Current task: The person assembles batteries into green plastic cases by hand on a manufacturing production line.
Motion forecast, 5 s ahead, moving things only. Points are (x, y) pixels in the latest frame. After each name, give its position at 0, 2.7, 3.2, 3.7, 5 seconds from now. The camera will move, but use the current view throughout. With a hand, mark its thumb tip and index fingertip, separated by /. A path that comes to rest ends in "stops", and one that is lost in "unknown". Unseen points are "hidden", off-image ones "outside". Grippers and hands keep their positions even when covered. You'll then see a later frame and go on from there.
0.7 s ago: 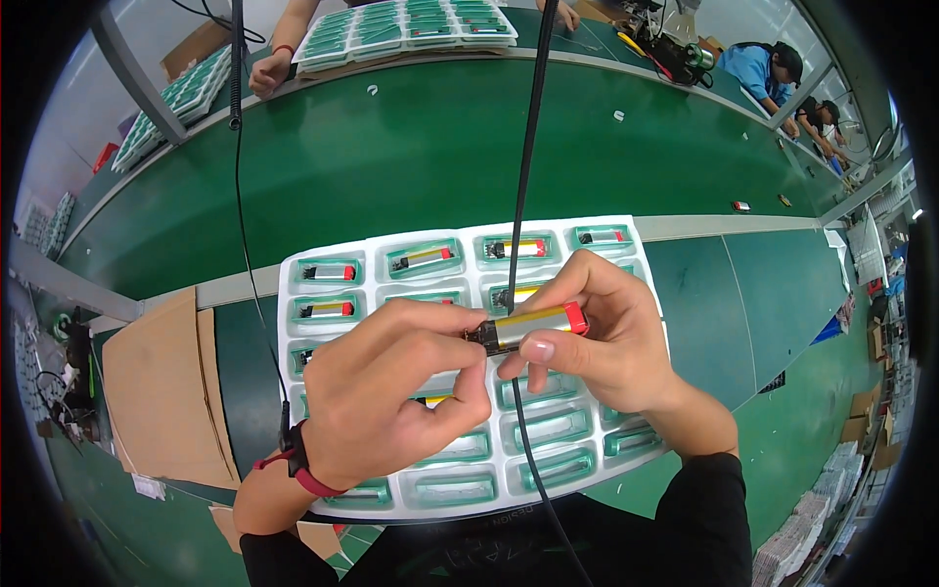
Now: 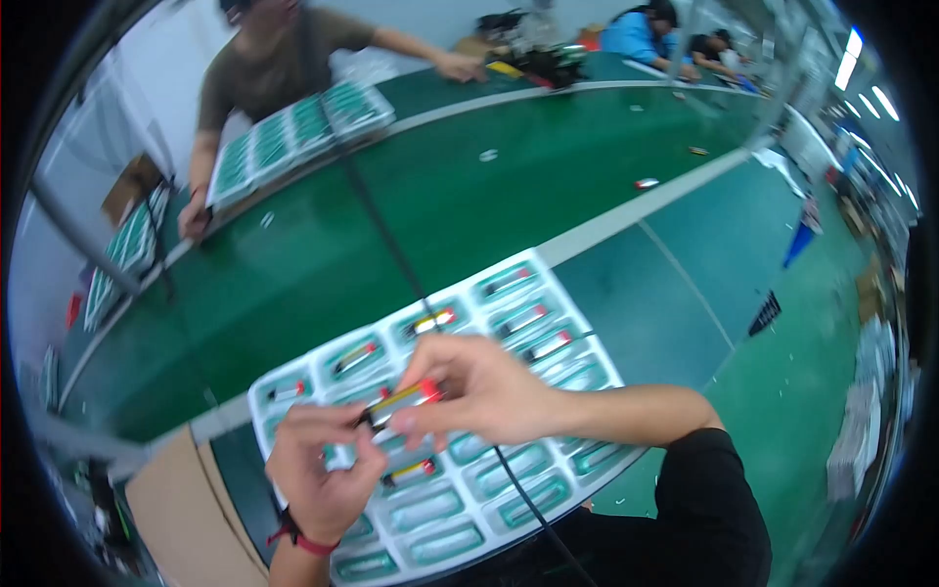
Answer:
right hand: (405, 428)/(404, 397) (876, 394)/(858, 365) (880, 374)/(868, 340) unknown

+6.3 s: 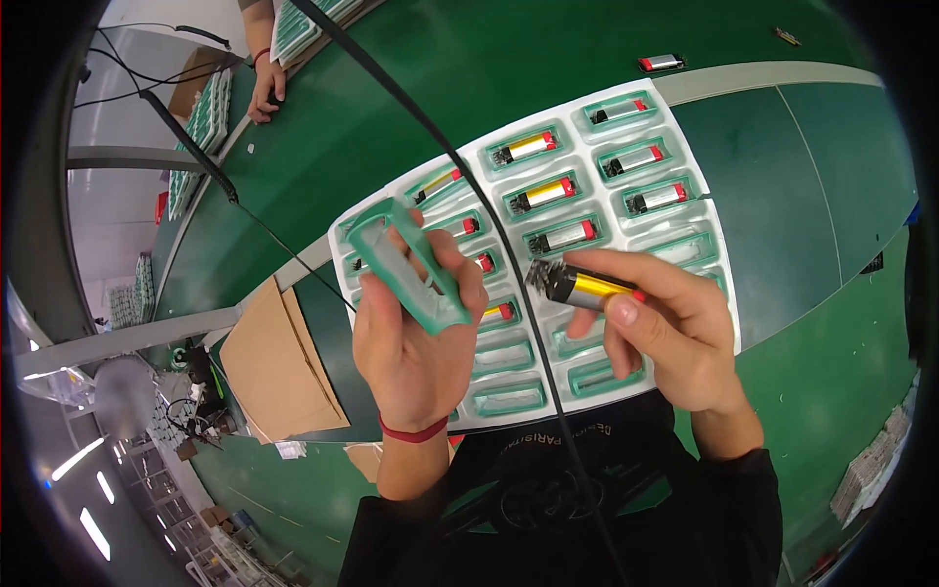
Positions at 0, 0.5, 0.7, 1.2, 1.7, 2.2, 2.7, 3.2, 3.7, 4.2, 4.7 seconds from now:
silver battery with red cap: (584, 286) (672, 247) (668, 279) (556, 321) (544, 325) (541, 311) (521, 324) (496, 339) (467, 356) (539, 314) (580, 287)
green plastic case: (408, 267) (509, 300) (518, 305) (540, 315) (534, 322) (545, 306) (525, 333) (485, 328) (462, 400) (662, 240) (581, 291)
left hand: (354, 283)/(418, 208) (515, 338)/(456, 288) (532, 339)/(479, 292) (548, 355)/(512, 310) (544, 359)/(507, 320) (533, 358)/(515, 278) (516, 351)/(513, 321) (463, 315)/(436, 283) (461, 361)/(396, 336) (485, 324)/(466, 285) (461, 344)/(457, 327)
right hand: (608, 308)/(578, 260) (699, 262)/(699, 210) (711, 281)/(706, 228) (579, 339)/(597, 281) (561, 337)/(588, 296) (562, 322)/(567, 264) (552, 347)/(541, 314) (537, 329)/(506, 297) (533, 400)/(498, 396) (663, 270)/(671, 233) (576, 234)/(580, 216)

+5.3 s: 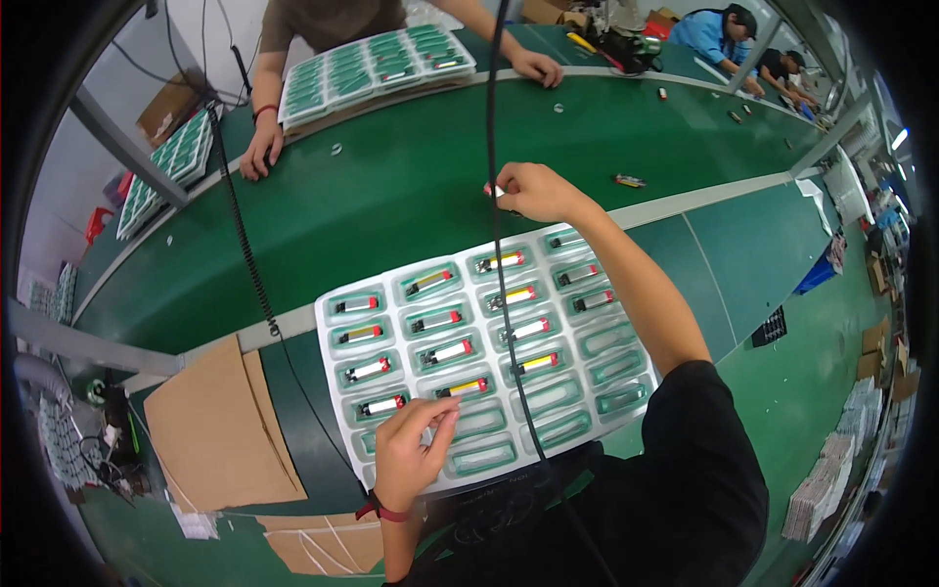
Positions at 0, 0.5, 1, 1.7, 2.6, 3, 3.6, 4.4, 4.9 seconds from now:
silver battery with red cap: (499, 189) (659, 306) (697, 317) (696, 336) (740, 324) (764, 288) (602, 238) (284, 319) (294, 310)
green plastic case: (606, 339) (606, 339) (606, 339) (606, 339) (611, 338) (611, 363) (479, 323) (367, 283) (364, 279)
left hand: (454, 415)/(455, 401) (526, 359)/(533, 340) (537, 374)/(554, 362) (545, 381)/(556, 361) (604, 350)/(611, 324) (619, 381)/(638, 334) (457, 352)/(461, 308) (356, 327)/(319, 264) (359, 321)/(328, 263)
right hand: (503, 210)/(504, 196) (593, 314)/(587, 309) (595, 360)/(590, 352) (588, 401)/(584, 372) (698, 346)/(700, 328) (675, 310)/(687, 280) (554, 268)/(558, 222) (373, 299)/(372, 234) (373, 290)/(395, 246)

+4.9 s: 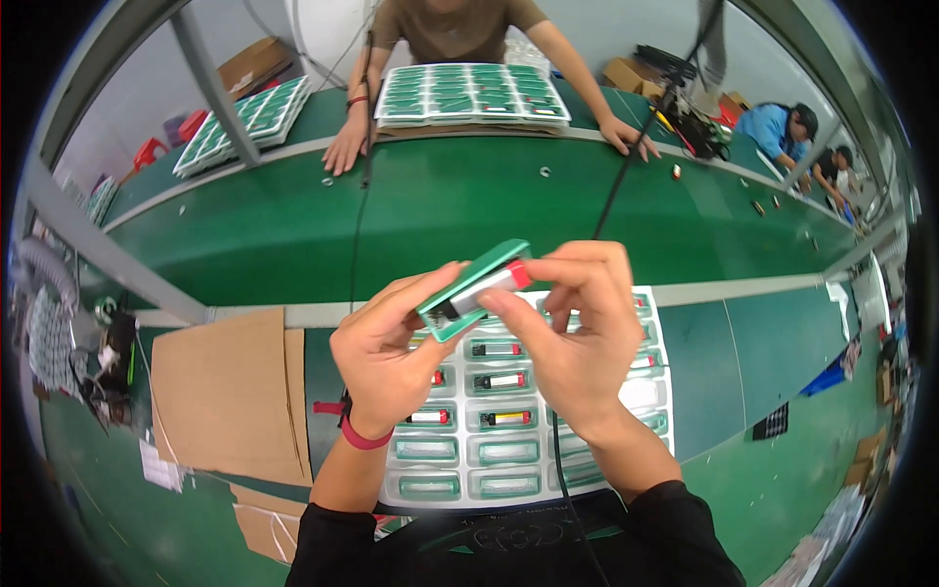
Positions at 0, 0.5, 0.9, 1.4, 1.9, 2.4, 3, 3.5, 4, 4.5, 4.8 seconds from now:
silver battery with red cap: (481, 293) (481, 288) (525, 339) (525, 337) (524, 336) (524, 335) (608, 382) (640, 400) stops
green plastic case: (474, 289) (478, 290) (517, 332) (536, 347) (530, 342) (526, 353) (570, 353) (641, 402) stops
silver battery with red cap: (702, 281) (702, 281) (702, 281) (702, 281) (702, 281) (702, 281) (702, 281) (702, 281) (531, 263) (539, 328) (525, 344)
left hand: (456, 326)/(451, 264) (467, 324)/(452, 259) (485, 352)/(498, 309) (514, 366)/(534, 332) (505, 359)/(510, 311) (492, 343)/(494, 301) (525, 370)/(526, 329) (471, 275)/(482, 262) (449, 252)/(461, 238) (544, 346)/(527, 286) (536, 362)/(536, 315)
right hand: (491, 301)/(529, 267) (493, 298)/(517, 249) (527, 347)/(534, 311) (550, 360)/(543, 328) (554, 362)/(554, 329) (570, 352)/(573, 328) (616, 366)/(630, 349) (650, 399)/(652, 388) (650, 377)/(656, 368) (580, 380)/(584, 314) (571, 370)/(568, 326)

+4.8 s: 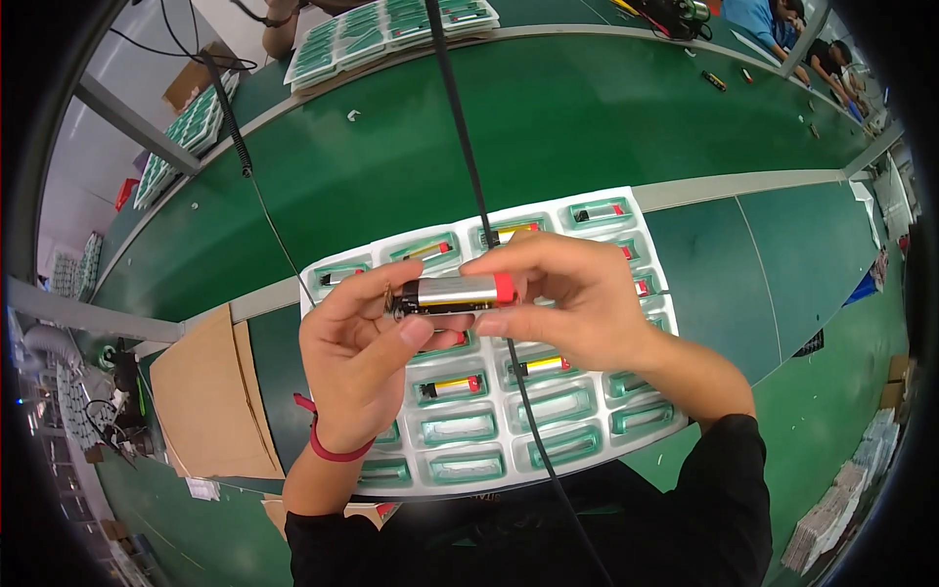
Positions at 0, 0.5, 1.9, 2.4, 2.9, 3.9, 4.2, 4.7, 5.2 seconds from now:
silver battery with red cap: (452, 293) (485, 271) (553, 226) (502, 323) (498, 296) (472, 320) (463, 321) (438, 324) (581, 336)
green plastic case: (384, 434) (384, 434) (384, 434) (362, 429) (441, 327) (438, 310) (443, 308) (454, 302) (461, 329)
left hand: (424, 327)/(413, 261) (437, 317)/(441, 299) (351, 448)/(349, 421) (342, 445)/(337, 420) (417, 380)/(387, 314) (461, 330)/(429, 292) (466, 329)/(428, 291) (472, 329)/(436, 288) (475, 356)/(423, 313)
right hand: (486, 330)/(467, 267) (503, 282)/(503, 273) (551, 251)/(519, 207) (514, 345)/(494, 303) (525, 296)/(500, 245) (487, 319)/(478, 272) (487, 321)/(479, 274) (481, 325)/(485, 284) (579, 365)/(616, 281)

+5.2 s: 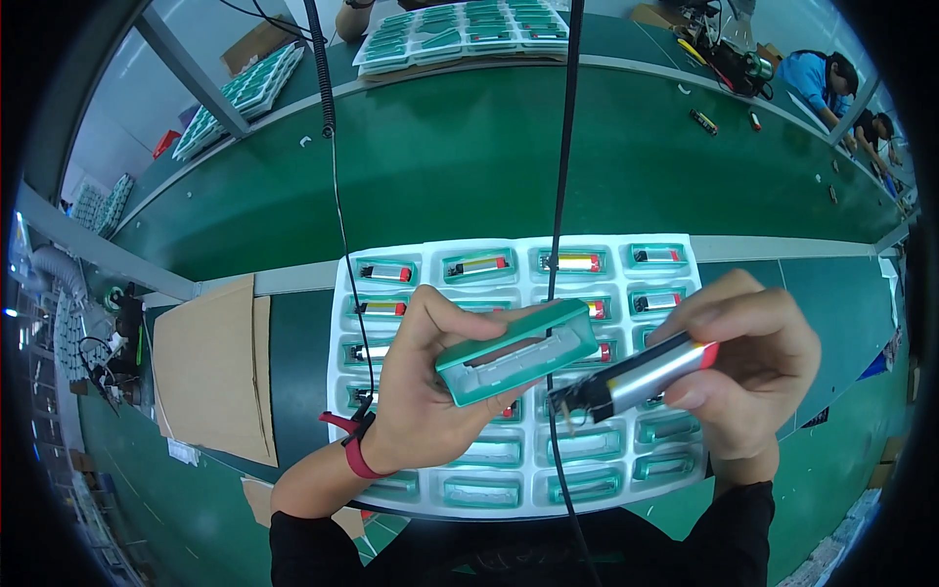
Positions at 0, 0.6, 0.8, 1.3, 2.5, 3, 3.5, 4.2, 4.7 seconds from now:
silver battery with red cap: (638, 379) (633, 378) (645, 380) (552, 368) (512, 343) hidden hidden (513, 384) (514, 398)
green plastic case: (516, 354) (522, 369) (523, 368) (535, 354) (508, 338) (516, 332) (516, 355) (504, 396) (509, 415)
left hand: (525, 383)/(483, 331) (533, 401)/(496, 353) (530, 396)/(496, 346) (538, 396)/(509, 341) (523, 364)/(485, 330) (494, 357)/(505, 314) (482, 370)/(507, 330) (492, 372)/(471, 338) (499, 396)/(472, 356)
right hand: (648, 408)/(695, 328) (642, 425)/(697, 330) (652, 405)/(698, 330) (570, 390)/(590, 335) (529, 354)/(564, 299) (544, 350)/(551, 296) (544, 374)/(536, 330) (585, 389)/(585, 379) (587, 394)/(589, 383)

